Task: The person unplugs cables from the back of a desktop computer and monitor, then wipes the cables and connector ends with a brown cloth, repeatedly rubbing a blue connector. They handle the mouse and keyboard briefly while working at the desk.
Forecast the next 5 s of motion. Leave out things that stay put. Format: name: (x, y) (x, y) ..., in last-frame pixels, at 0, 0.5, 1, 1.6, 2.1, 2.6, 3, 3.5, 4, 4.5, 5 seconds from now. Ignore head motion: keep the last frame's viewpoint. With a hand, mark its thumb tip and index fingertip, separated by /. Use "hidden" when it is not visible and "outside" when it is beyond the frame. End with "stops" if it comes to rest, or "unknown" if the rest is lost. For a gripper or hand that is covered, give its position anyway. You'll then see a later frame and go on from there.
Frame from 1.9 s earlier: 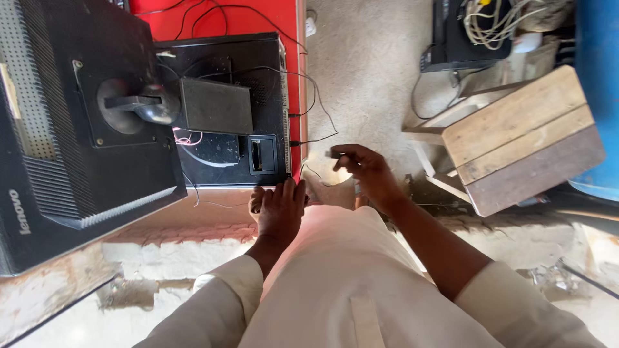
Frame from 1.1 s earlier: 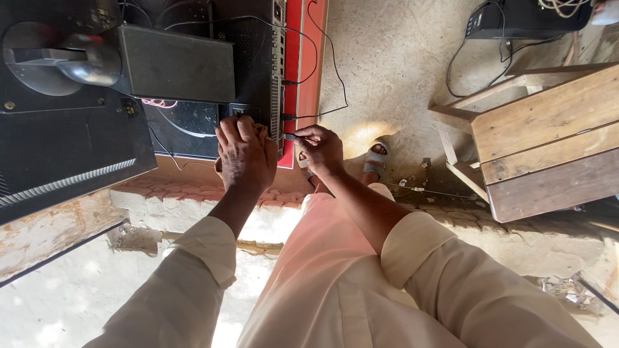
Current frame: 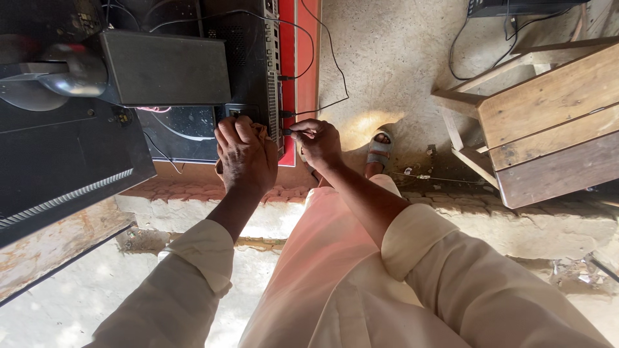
brown cloth: (259, 130) (259, 132) (262, 132) (259, 154) (522, 214) outside outside outside outside outside outside
left hand: (267, 142)/(247, 120) (267, 142)/(246, 119) (269, 142)/(247, 119) (262, 152)/(244, 148) (540, 225)/(562, 168) outside outside outside outside outside outside
right hand: (293, 133)/(292, 129) (289, 134)/(289, 129) (292, 137)/(295, 126) (381, 158)/(380, 151) (504, 176)/(450, 156) outside outside outside outside outside outside

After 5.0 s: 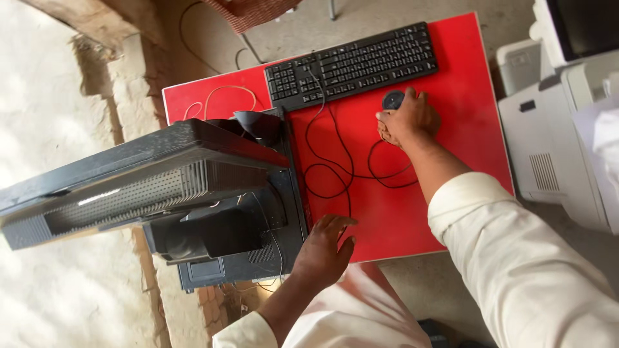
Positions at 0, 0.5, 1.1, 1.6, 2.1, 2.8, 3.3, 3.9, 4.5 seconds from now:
brown cloth: (387, 130) (397, 257) outside (374, 280) (368, 321) (444, 338) outside hidden (180, 282)
black wired mouse: (394, 101) (423, 229) (374, 312) outside (397, 277) outside hidden hidden hidden
left hand: (353, 238)/(354, 221) (359, 203)/(383, 217) (368, 257)/(379, 240) (343, 272)/(406, 243) (355, 253)/(397, 231) (398, 306)/(458, 306) (307, 270)/(423, 239) (359, 259)/(460, 290) (241, 150)/(361, 145)
right hand: (381, 115)/(408, 92) (398, 235)/(427, 201) (467, 339)/(501, 306) (396, 310)/(399, 278) outside/(401, 329) outside/(484, 339) outside unknown

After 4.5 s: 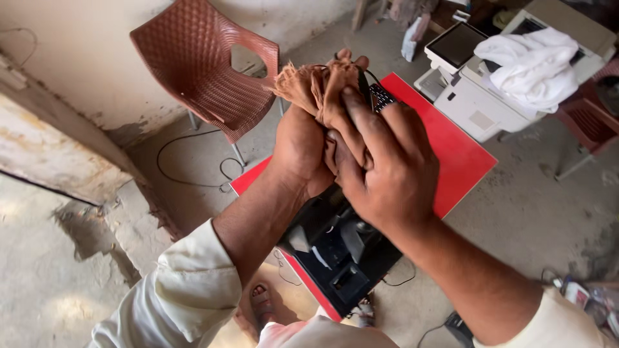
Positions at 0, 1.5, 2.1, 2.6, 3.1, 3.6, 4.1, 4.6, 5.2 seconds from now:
brown cloth: (327, 97) (292, 6) (188, 58) (155, 7) (230, 66) (270, 38) (263, 3) (279, 85) (256, 84)
black wired mouse: (362, 87) (291, 67) (206, 77) (190, 34) (213, 59) (264, 17) (260, 37) (256, 57) hidden
left hand: (316, 62)/(353, 45) (307, 7)/(336, 17) (207, 58)/(232, 60) (201, 16)/(223, 30) (223, 24)/(248, 53) outside/(287, 33) (297, 36)/(299, 68) (280, 50)/(279, 78) (250, 69)/(254, 74)
right hand: (345, 142)/(355, 103) (293, 10)/outside (183, 71)/(200, 55) (153, 19)/(167, 3) (228, 70)/(243, 62) (254, 39)/(263, 46) (255, 4)/(263, 3) (287, 88)/(292, 95) (283, 87)/(283, 76)

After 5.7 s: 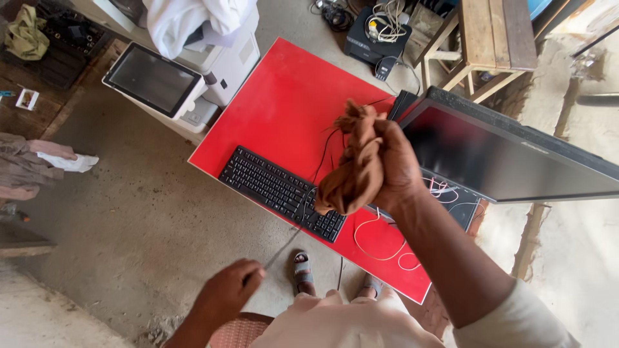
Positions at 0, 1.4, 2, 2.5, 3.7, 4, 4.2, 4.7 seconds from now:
brown cloth: (356, 162) (335, 216) (385, 255) (376, 261) (415, 281) (469, 287) (408, 272) (418, 261)
black USB mouse cable: (285, 246) (306, 210) (322, 216) (332, 242) (359, 242) (355, 224) (334, 259) (369, 231)
left hand: (258, 275)/(259, 278) (314, 213)/(329, 197) (286, 207)/(287, 208) (329, 252)/(340, 247) (344, 239)/(336, 239) (303, 200)/(299, 208) (341, 223)/(351, 224) (347, 228)/(347, 230)
right hand: (377, 122)/(360, 122) (354, 196)/(352, 185) (422, 239)/(410, 228) (413, 241)/(402, 232) (475, 271)/(459, 257) (529, 289)/(512, 268) (449, 261)/(447, 239) (476, 244)/(462, 234)

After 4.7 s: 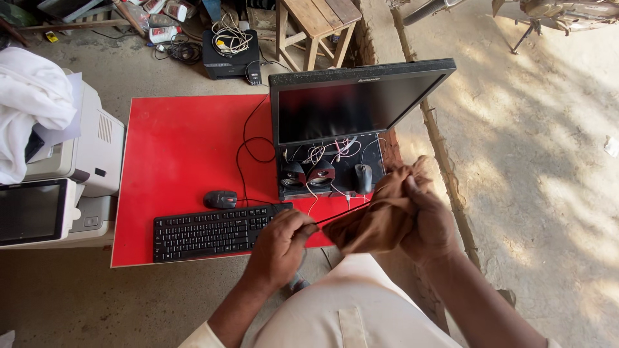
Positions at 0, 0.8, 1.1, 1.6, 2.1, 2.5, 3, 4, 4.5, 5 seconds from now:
brown cloth: (379, 217) (383, 211) (407, 209) (446, 175) (408, 179) (399, 187) (436, 191) (407, 232) (392, 208) (388, 185)
black USB mouse cable: (329, 218) (349, 209) (367, 221) (373, 220) (363, 227) (369, 178) (369, 183) (381, 233) (376, 231) (371, 219)
left hand: (310, 228)/(310, 230) (353, 215)/(357, 197) (375, 224)/(371, 220) (338, 247)/(331, 247) (352, 190)/(350, 178) (375, 179)/(376, 169) (351, 181)/(354, 174) (388, 220)/(388, 209) (371, 212)/(376, 210) (366, 217)/(369, 209)
right hand: (410, 177)/(396, 176) (395, 187)/(383, 171) (418, 180)/(407, 175) (465, 138)/(450, 139) (418, 171)/(406, 152) (399, 196)/(395, 165) (461, 191)/(453, 158) (425, 204)/(401, 190) (397, 204)/(395, 183) (393, 176)/(400, 165)

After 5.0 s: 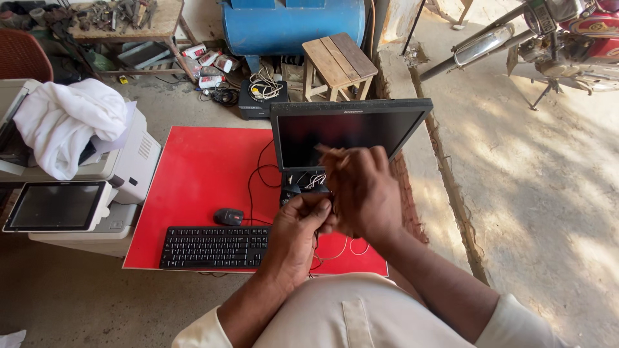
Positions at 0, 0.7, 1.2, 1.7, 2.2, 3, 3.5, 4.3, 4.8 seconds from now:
brown cloth: (339, 174) (343, 170) (325, 213) (330, 176) (313, 202) (303, 196) (303, 206) (291, 198) (317, 197)
black USB mouse cable: (327, 205) (321, 189) (305, 160) (310, 175) (284, 204) (272, 217) (264, 229) (235, 221) (201, 214)
left hand: (326, 207)/(330, 200) (333, 189)/(339, 168) (296, 155)/(294, 144) (302, 164)/(307, 154) (269, 212)/(268, 218) (264, 222)/(262, 194) (263, 196)/(267, 222) (216, 228)/(202, 210) (75, 238)/(73, 237)
right hand: (343, 167)/(348, 158) (347, 174)/(345, 148) (325, 220)/(322, 208) (329, 192)/(325, 170) (316, 215)/(310, 192) (298, 213)/(294, 192) (305, 223)/(298, 197) (293, 214)/(286, 195) (311, 206)/(311, 195)

